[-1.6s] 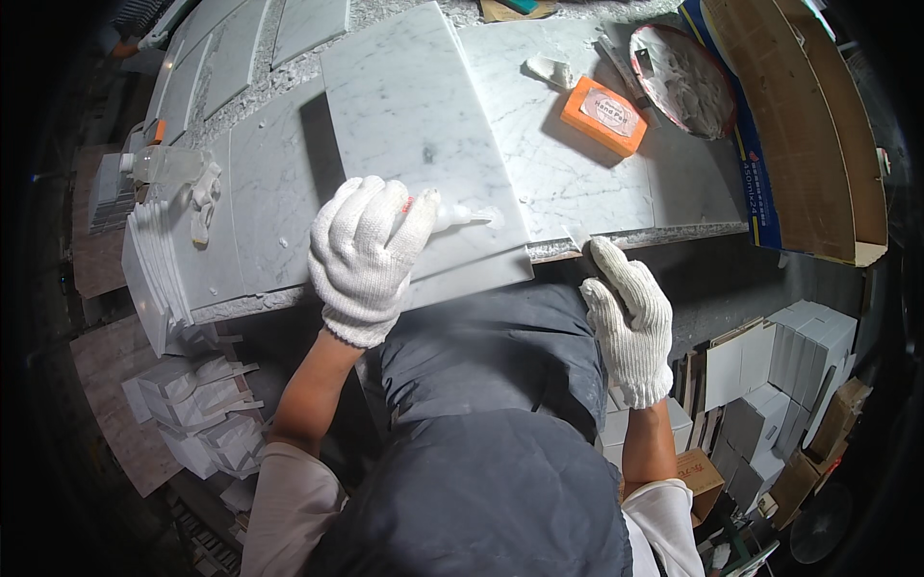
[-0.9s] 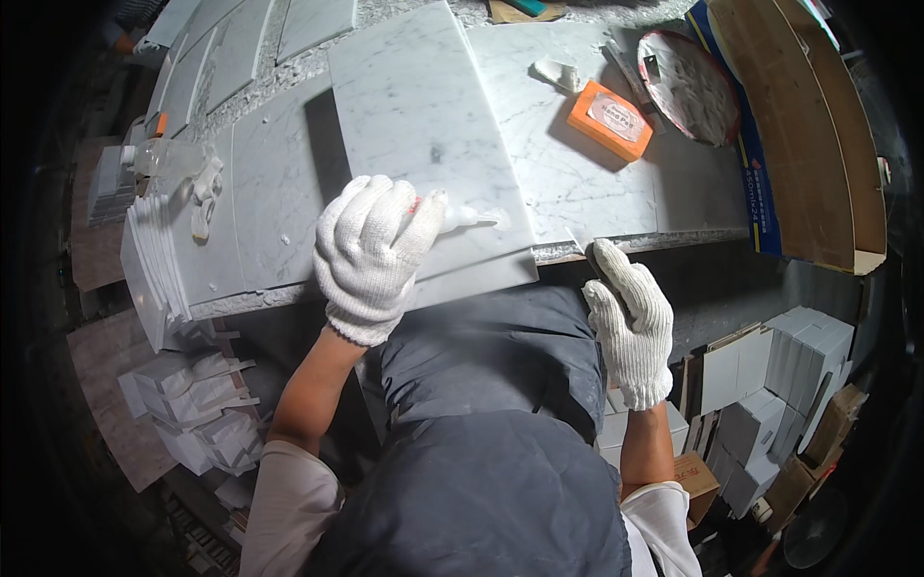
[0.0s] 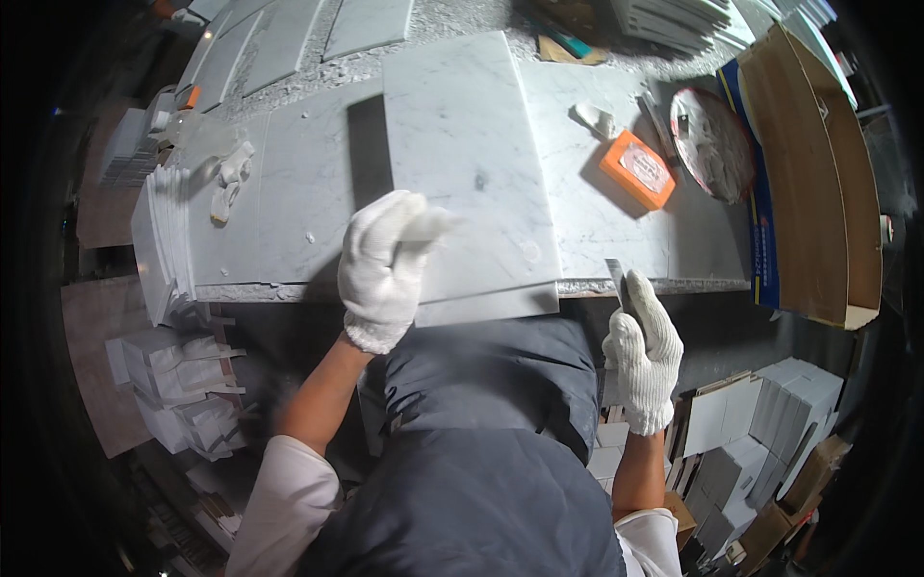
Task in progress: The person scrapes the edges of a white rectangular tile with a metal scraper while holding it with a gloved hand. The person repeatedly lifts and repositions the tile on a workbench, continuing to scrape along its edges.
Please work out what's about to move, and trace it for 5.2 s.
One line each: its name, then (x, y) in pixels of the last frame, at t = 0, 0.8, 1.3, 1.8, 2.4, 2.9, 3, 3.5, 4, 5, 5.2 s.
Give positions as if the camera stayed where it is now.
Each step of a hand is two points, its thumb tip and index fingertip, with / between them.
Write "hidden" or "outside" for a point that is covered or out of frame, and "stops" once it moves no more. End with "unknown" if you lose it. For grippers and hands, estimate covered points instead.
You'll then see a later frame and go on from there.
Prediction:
metal scraper blade: (616, 277) (604, 245) (671, 255) (676, 276) (683, 306) (663, 267) (644, 246) (535, 231) (516, 230) (506, 253) (505, 232)
small translucent squeeze bottle: (429, 226) (292, 220) stops
left hand: (415, 235)/(412, 198) (296, 234)/(265, 225) (420, 250)/(408, 218) (546, 281)/(541, 204) (513, 297)/(525, 216) (509, 300)/(513, 217) (509, 323)/(535, 229) (529, 439)/(540, 403) (458, 310)/(451, 298) (468, 305)/(444, 298) (471, 305)/(445, 298)
right hand: (613, 317)/(630, 275) (605, 285)/(617, 248) (652, 287)/(674, 254) (581, 362)/(607, 315) (659, 333)/(655, 299) (659, 301)/(647, 279) (646, 282)/(639, 260) (574, 258)/(566, 221) (560, 248)/(544, 225) (560, 258)/(528, 238) (556, 252)/(528, 229)

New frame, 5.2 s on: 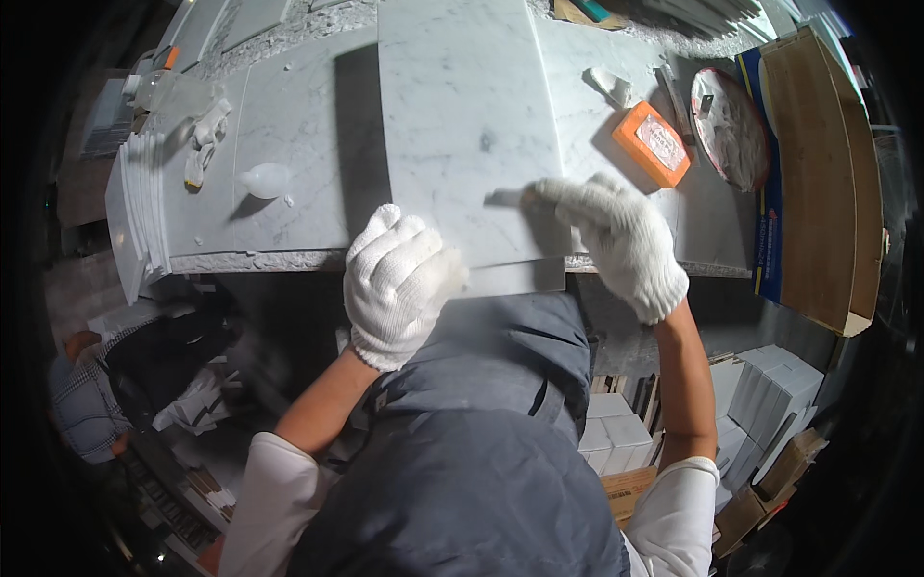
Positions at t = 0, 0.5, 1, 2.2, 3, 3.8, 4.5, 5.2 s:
metal scraper blade: (510, 199) (514, 208) hidden hidden (649, 269) (650, 262) (637, 256) (651, 267)
small white rag: (609, 85) (609, 85) (609, 85) (609, 85) (609, 85) (623, 94) (521, 62) (511, 56)
left hand: (468, 279)/(439, 270) (465, 277)/(442, 270) (446, 260)/(435, 239) (458, 365)/(469, 342) (540, 295)/(541, 240) (643, 118)/(614, 101) (498, 47)/(493, 50) (498, 72)/(499, 66)
right hand: (564, 225)/(536, 197) (570, 224)/(540, 201) (591, 310)/(568, 288) (496, 374)/(467, 324) (635, 313)/(662, 271) (643, 303)/(661, 267) (632, 296)/(651, 259) (649, 311)/(661, 272)

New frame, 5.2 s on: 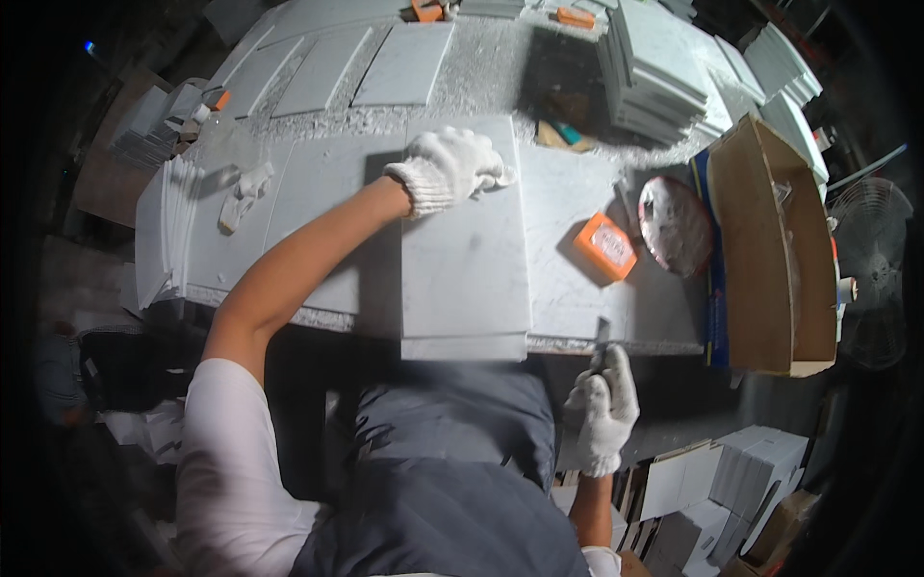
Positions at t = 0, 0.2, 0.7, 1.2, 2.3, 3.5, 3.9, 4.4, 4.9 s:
white rectangular marble tile: (463, 231) (463, 231) (463, 231) (463, 231) (463, 231) (463, 231) (463, 231) (463, 223) (444, 228)
metal scraper blade: (601, 343) (622, 353) (608, 345) (610, 343) (614, 341) (601, 298) (571, 285) (530, 267) (464, 303)
small white rag: (500, 176) (487, 249) (461, 274) (510, 287) (573, 209) (555, 221) (567, 188) stops
left hand: (489, 189)/(490, 184) (480, 256)/(486, 253) (447, 288)/(458, 290) (504, 291)/(503, 295) (560, 220)/(561, 209) (548, 235)/(555, 216) (543, 250)/(560, 216) (413, 286)/(392, 259) (406, 250)/(377, 253)
right hand: (597, 377)/(611, 348) (610, 385)/(627, 360) (596, 383)/(613, 353) (594, 383)/(614, 353) (603, 376)/(619, 350) (583, 315)/(580, 305) (572, 248)/(566, 242) (533, 293)/(535, 282) (485, 320)/(488, 308)

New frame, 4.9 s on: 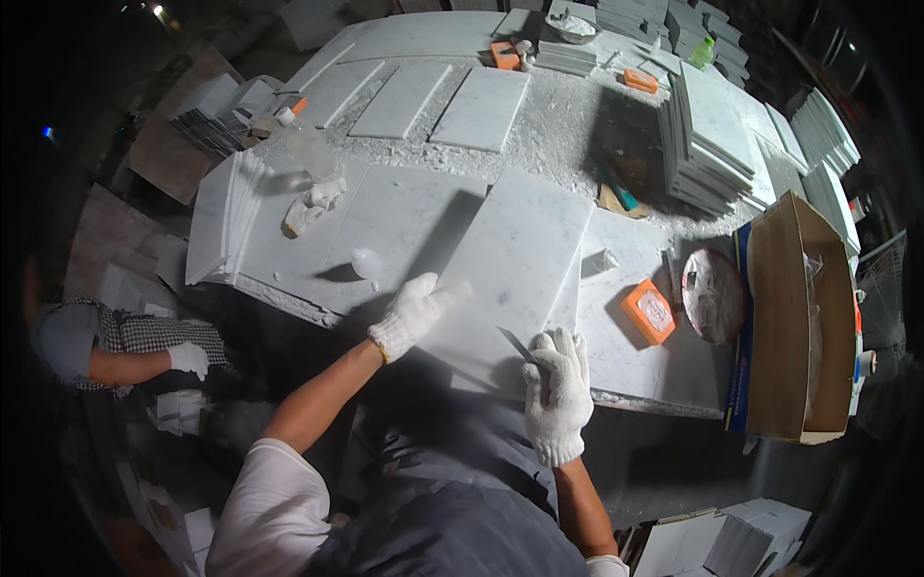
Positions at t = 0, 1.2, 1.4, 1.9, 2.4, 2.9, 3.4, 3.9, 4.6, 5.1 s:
white rectangular marble tile: (508, 274) (402, 102) (405, 106) (414, 114) (419, 116) (421, 116) (421, 117) (418, 117) (431, 117) (434, 118)
metal scraper blade: (517, 345) (495, 306) (493, 323) (495, 332) (499, 342) (501, 356) (500, 338) (497, 329) (517, 330) (512, 314)
left hand: (468, 288)/(437, 285) (374, 102)/(374, 111) (377, 101)/(378, 109) (386, 105)/(386, 116) (392, 105)/(385, 119) (388, 100)/(383, 114) (387, 101)/(381, 116) (393, 105)/(384, 119) stops
right hand: (534, 363)/(538, 352) (510, 312)/(518, 301) (511, 331)/(510, 310) (520, 335)/(511, 311) (510, 341)/(516, 323) (517, 357)/(515, 334) (524, 341)/(515, 316) (506, 326)/(523, 321) (527, 328)/(521, 306) (519, 310)/(522, 296)

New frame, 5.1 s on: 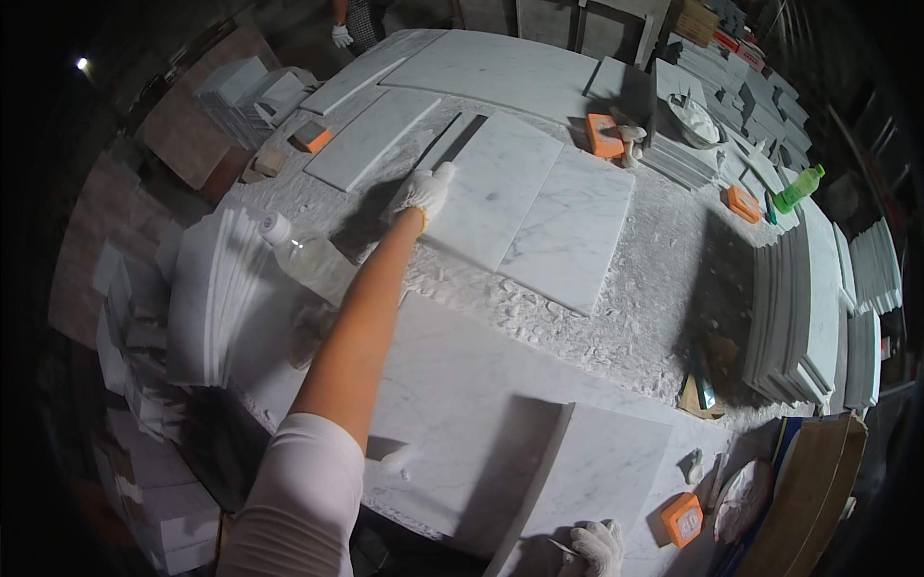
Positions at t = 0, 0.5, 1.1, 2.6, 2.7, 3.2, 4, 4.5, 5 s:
white rectangular marble tile: (492, 190) (482, 176) (494, 148) (558, 214) (559, 213) (563, 214) (576, 224) (619, 337) (679, 430)
metal scraper blade: (562, 548) (544, 543) (541, 542) (541, 544) (539, 544) (537, 544) hidden hidden hidden
left hand: (451, 165)/(431, 184) (452, 153)/(429, 168) (455, 125)/(438, 145) (527, 195)/(500, 206) (529, 196)/(502, 207) (533, 195)/(501, 203) (537, 191)/(504, 220) (525, 327)/(511, 325) (600, 455)/(592, 437)
right hand: (569, 543)/(576, 532) (558, 541)/(566, 528) (559, 550)/(568, 537) (558, 551)/(568, 536) (558, 551)/(567, 537) (551, 552)/(566, 542) (732, 539)/(747, 527) (753, 540)/(777, 524) (734, 428)/(697, 425)

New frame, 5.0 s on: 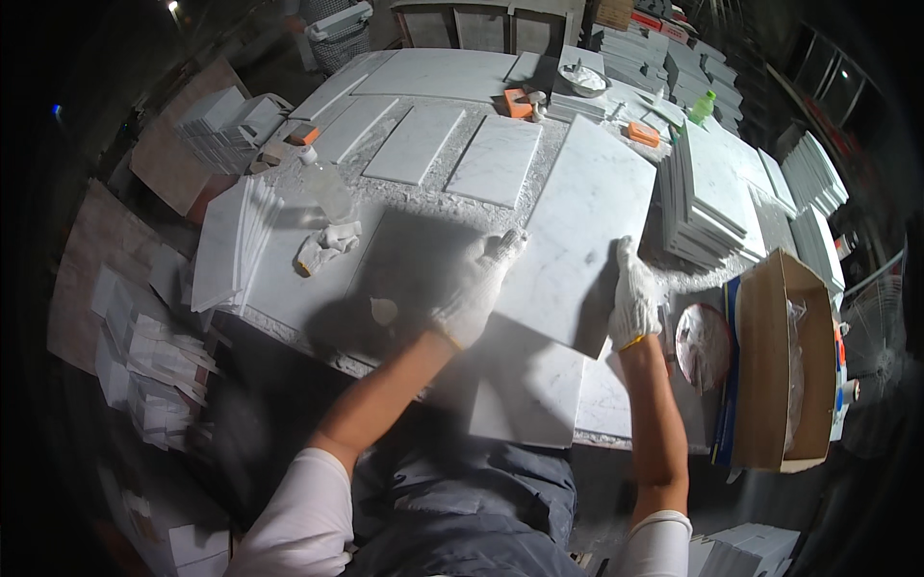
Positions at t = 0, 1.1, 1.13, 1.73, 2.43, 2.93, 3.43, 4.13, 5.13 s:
white rectangular marble tile: (577, 234) (559, 178) (558, 177) (556, 175) (477, 138) (414, 144) stops
left hand: (515, 241)/(515, 248) (484, 250)/(490, 251) (484, 248)/(491, 250) (490, 248)/(493, 248) (518, 249)/(517, 246) (519, 244)/(514, 237) (524, 259)/(520, 243) (517, 251)/(514, 242) (573, 348)/(577, 307)
right hand: (629, 234)/(604, 245) (592, 174)/(592, 193) (591, 173)/(593, 193) (583, 173)/(594, 196) (521, 126)/(521, 135) (444, 140)/(445, 144) (433, 142)/(440, 145) (498, 150)/(502, 155) (606, 452)/(603, 440)

